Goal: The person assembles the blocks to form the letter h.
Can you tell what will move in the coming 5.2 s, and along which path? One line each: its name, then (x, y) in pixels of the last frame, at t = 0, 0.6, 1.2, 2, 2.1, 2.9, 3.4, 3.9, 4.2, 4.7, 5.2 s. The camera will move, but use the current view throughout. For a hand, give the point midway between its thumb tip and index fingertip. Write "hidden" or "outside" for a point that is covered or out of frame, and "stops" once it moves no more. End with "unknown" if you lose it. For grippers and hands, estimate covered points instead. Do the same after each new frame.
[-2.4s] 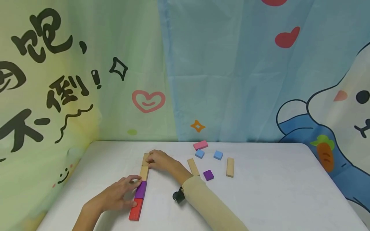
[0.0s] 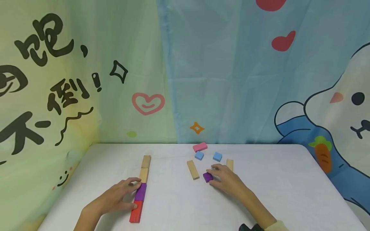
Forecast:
small purple square block: (208, 177) (207, 177) (205, 178) (186, 162) (174, 159) (148, 151) stops
right hand: (212, 174) (210, 176) (210, 176) (192, 161) (180, 158) (154, 149) (155, 150) (155, 150) (156, 148) (163, 177) (187, 206)

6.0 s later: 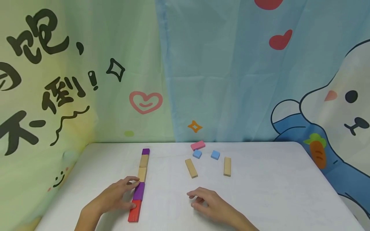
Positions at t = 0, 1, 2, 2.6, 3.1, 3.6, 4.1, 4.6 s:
small blue square block: (215, 155) (215, 155) (215, 155) (215, 155) (214, 155) (214, 155) (206, 151) (194, 155)
right hand: (195, 197) (201, 190) (210, 168) (217, 154) (217, 153) (217, 153) (209, 150) (198, 153)

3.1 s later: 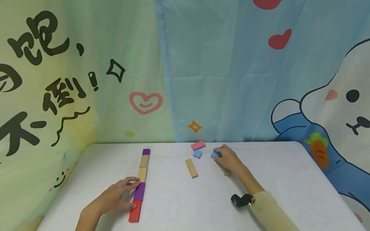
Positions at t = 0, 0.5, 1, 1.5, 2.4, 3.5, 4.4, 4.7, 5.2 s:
small blue square block: (214, 155) (214, 155) (206, 151) (195, 155) (169, 168) (150, 176) stops
right hand: (217, 153) (217, 153) (209, 151) (198, 153) (173, 166) (155, 174) (155, 174) (155, 174) (169, 164)

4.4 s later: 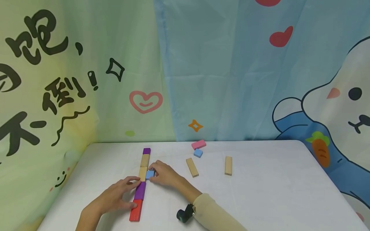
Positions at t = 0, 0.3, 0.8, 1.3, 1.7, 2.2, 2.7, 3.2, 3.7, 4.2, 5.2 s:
pink rectangular block: (198, 144) (198, 144) (198, 144) (198, 144) (198, 144) (198, 144) (198, 144) (198, 144) (197, 146) (198, 147) (172, 163)
right hand: (155, 173) (155, 173) (170, 163) (206, 164) (219, 164) (223, 161) (221, 159) (208, 149) (201, 144) (203, 145) (179, 161)

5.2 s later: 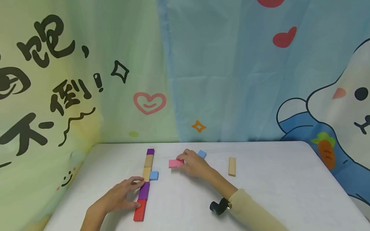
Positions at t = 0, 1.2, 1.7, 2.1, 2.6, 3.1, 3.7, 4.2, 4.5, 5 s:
pink rectangular block: (176, 164) (165, 175) stops
small blue square block: (202, 154) (202, 154) (202, 154) (201, 154) (201, 154) (201, 154) (202, 154) (185, 164) (179, 174) (178, 175)
right hand: (183, 162) (171, 174) (176, 167) (202, 154) (204, 153) (204, 154) (205, 154) (190, 164) (184, 172) (183, 173)

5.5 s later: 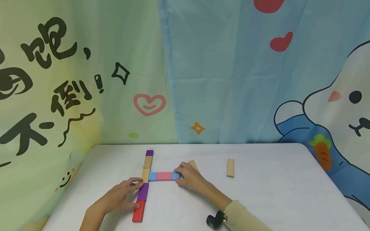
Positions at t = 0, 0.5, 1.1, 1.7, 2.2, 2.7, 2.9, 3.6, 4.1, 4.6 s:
long plain wooden block: (231, 167) (231, 167) (231, 167) (230, 167) (230, 167) (230, 167) (230, 167) (207, 167) (186, 179) (183, 181)
right hand: (180, 174) (197, 178) (235, 165) (233, 166) (233, 166) (234, 166) (234, 166) (211, 166) (190, 177) (186, 180)

